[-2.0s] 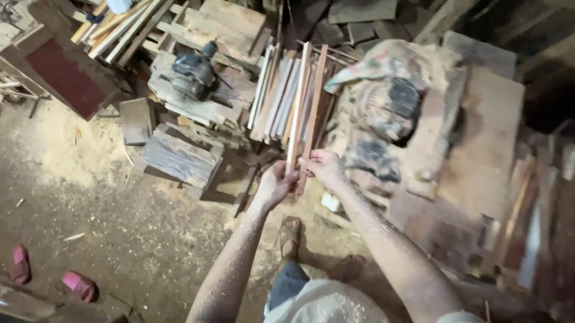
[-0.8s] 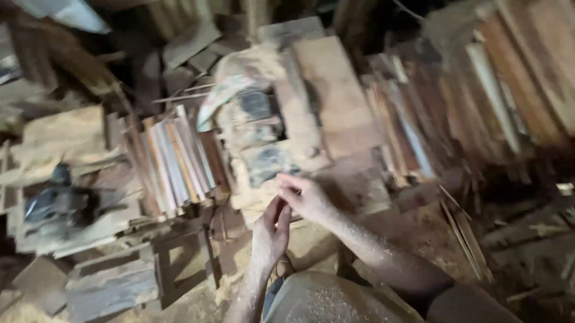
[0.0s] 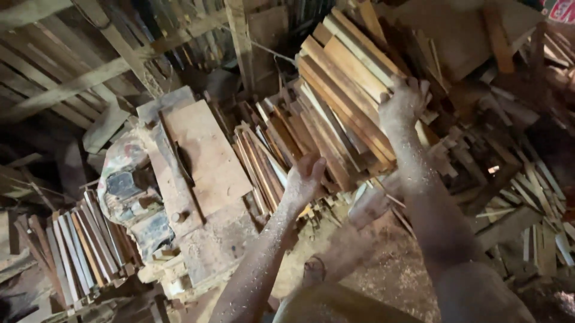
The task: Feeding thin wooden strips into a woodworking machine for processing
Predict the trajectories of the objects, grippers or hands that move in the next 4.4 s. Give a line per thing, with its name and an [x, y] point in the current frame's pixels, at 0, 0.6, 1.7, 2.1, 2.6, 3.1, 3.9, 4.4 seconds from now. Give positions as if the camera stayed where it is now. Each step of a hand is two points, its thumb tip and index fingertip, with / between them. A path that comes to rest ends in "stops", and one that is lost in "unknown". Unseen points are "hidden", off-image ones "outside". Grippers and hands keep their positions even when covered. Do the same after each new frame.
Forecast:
pale wooden plank, trimmed to a strip: [367, 56] [366, 39] [225, 242] [208, 238] [208, 228] [197, 208] [190, 181] [192, 269]
left hand: [324, 159]/[321, 153] [321, 154]/[318, 149] [251, 273]/[256, 277] [260, 291]/[238, 273] [231, 278]/[231, 256] [243, 277]/[223, 240] [228, 227]/[220, 222] [222, 302]/[232, 317]
right hand: [384, 95]/[391, 83] [390, 80]/[397, 78] [229, 214]/[235, 205] [209, 219]/[214, 211] [205, 210]/[213, 203] [211, 208]/[217, 210] [207, 191]/[214, 185] [227, 245]/[215, 244]

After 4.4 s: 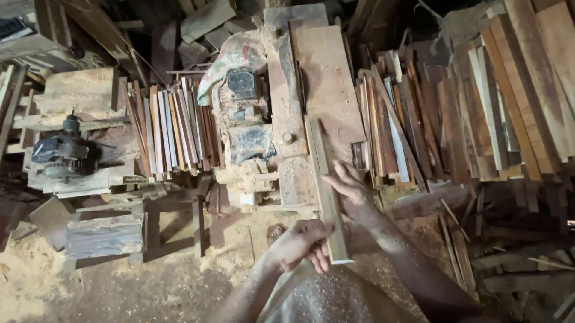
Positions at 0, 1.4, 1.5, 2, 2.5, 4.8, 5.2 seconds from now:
pale wooden plank, trimmed to a strip: [327, 188] [315, 160] [314, 155] [310, 127] [306, 102] [309, 149] [308, 130]
left hand: [331, 229]/[336, 245] [323, 239]/[318, 197] [330, 235]/[317, 191] [326, 198]/[311, 160] [319, 167]/[304, 130] [317, 225]/[316, 199] [321, 212]/[311, 172]
right hand: [328, 180]/[327, 174] [307, 145]/[314, 142] [308, 141]/[315, 138] [309, 149]/[315, 143] [308, 121]/[313, 119] [302, 141]/[303, 139] [298, 132]/[303, 132]

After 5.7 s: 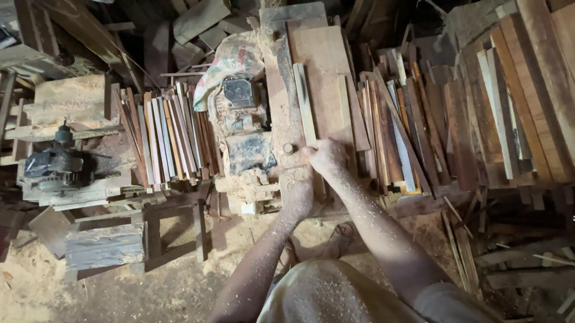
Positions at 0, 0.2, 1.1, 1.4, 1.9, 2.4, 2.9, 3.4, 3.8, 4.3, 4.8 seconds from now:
pale wooden plank, trimmed to a strip: [307, 121] [306, 111] [339, 206] [329, 167] [318, 175] [314, 150] [310, 124] [307, 115] [326, 184] [335, 167] [318, 171]
thin beige wooden offcut: hidden hidden hidden hidden hidden hidden hidden hidden hidden [416, 112] [401, 128]
left hand: [314, 197]/[313, 185] [311, 181]/[310, 182] [326, 234]/[327, 231] [342, 243]/[338, 238] [337, 251]/[326, 216] [327, 230]/[321, 192] [329, 207]/[317, 166] [322, 184]/[315, 148] [335, 250]/[332, 241] [353, 226]/[339, 223] [329, 254]/[324, 228]
right hand: [302, 150]/[307, 148] [303, 139]/[307, 137] [328, 204]/[328, 191] [321, 164]/[328, 151] [311, 163]/[316, 156] [307, 143]/[312, 139] [312, 150]/[318, 147] [308, 140]/[312, 141] [331, 213]/[332, 210] [356, 162]/[361, 156] [311, 166]/[314, 161]

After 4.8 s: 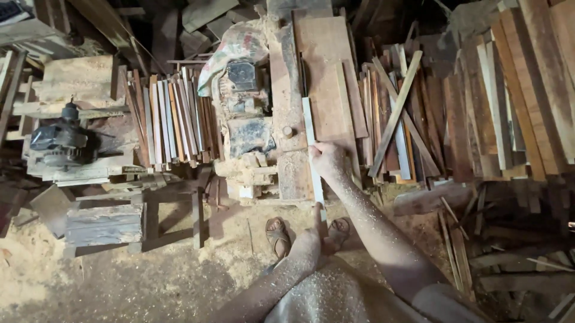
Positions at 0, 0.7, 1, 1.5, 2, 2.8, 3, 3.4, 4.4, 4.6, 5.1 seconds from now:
pale wooden plank, trimmed to a strip: [313, 157] [309, 133] [308, 120] [305, 101] [318, 180] [313, 159] [312, 155] [309, 136] [304, 99] [303, 94] [314, 164]
left hand: [321, 240]/[317, 214] [324, 213]/[314, 179] [318, 203]/[313, 165] [320, 173]/[313, 145] [324, 232]/[324, 241] [321, 230]/[313, 205] [325, 239]/[316, 201] [325, 222]/[317, 179] [319, 169]/[311, 140] [316, 158]/[309, 125] [324, 226]/[317, 213]
right hand: [306, 149]/[309, 145] [310, 143]/[310, 140] [311, 147]/[314, 142] [307, 126]/[309, 122] [324, 194]/[321, 176] [308, 151]/[313, 147] [307, 143]/[310, 139] [304, 130]/[307, 128] [307, 125]/[310, 123] [308, 119]/[310, 118] [318, 196]/[320, 189]

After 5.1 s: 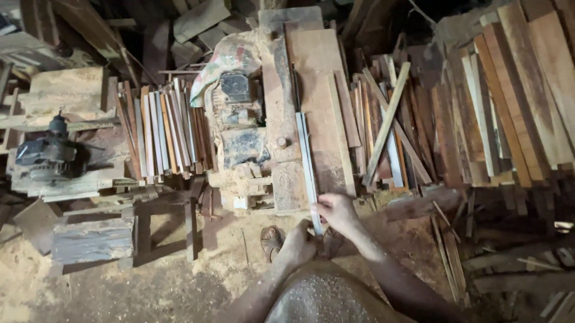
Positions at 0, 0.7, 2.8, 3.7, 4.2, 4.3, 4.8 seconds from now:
pale wooden plank, trimmed to a strip: [309, 172] [370, 153] [362, 138] stops
pale yellowish wooden strip: [341, 133] [339, 131] [306, 160] [302, 125] [301, 109] [301, 111] [331, 182]
left hand: [319, 234]/[313, 221] [364, 182]/[340, 177] [305, 237]/[315, 210] [316, 207]/[306, 166] [306, 172]/[307, 143] [308, 181]/[308, 158] [322, 201]/[328, 198]
right hand: [314, 204]/[315, 197] [359, 158]/[366, 164] [304, 153]/[307, 146] [306, 153]/[308, 149] [303, 132]/[304, 128] [306, 142]/[305, 138] [330, 173]/[326, 170]

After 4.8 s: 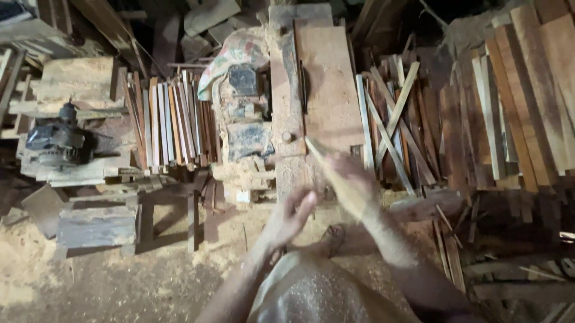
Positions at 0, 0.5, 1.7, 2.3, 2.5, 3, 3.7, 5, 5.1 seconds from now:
pale wooden plank, trimmed to a strip: [366, 133] [366, 133] [366, 133] [366, 133] [366, 133] [366, 133] [372, 131] [154, 111] [158, 112]
pale yellowish wooden strip: [334, 178] [312, 162] [307, 117] [305, 100] [307, 130] [353, 144] [345, 141] [145, 117] [149, 120]
thin pale wooden offcut: hidden hidden hidden hidden hidden [380, 116] [393, 107] stops
left hand: [325, 194]/[330, 192] [326, 231]/[325, 225] [323, 199]/[312, 156] [316, 163]/[316, 142] [320, 199]/[311, 174] [353, 206]/[349, 204] [351, 202]/[346, 198] [164, 160]/[160, 155] [174, 165]/[176, 161]
right hand: [333, 169]/[329, 165] [309, 162]/[312, 157] [308, 148]/[312, 145] [308, 128]/[310, 126] [313, 168]/[315, 167] [380, 157]/[390, 152] [380, 178]/[377, 181] [179, 159]/[180, 151] [186, 169]/[186, 160]

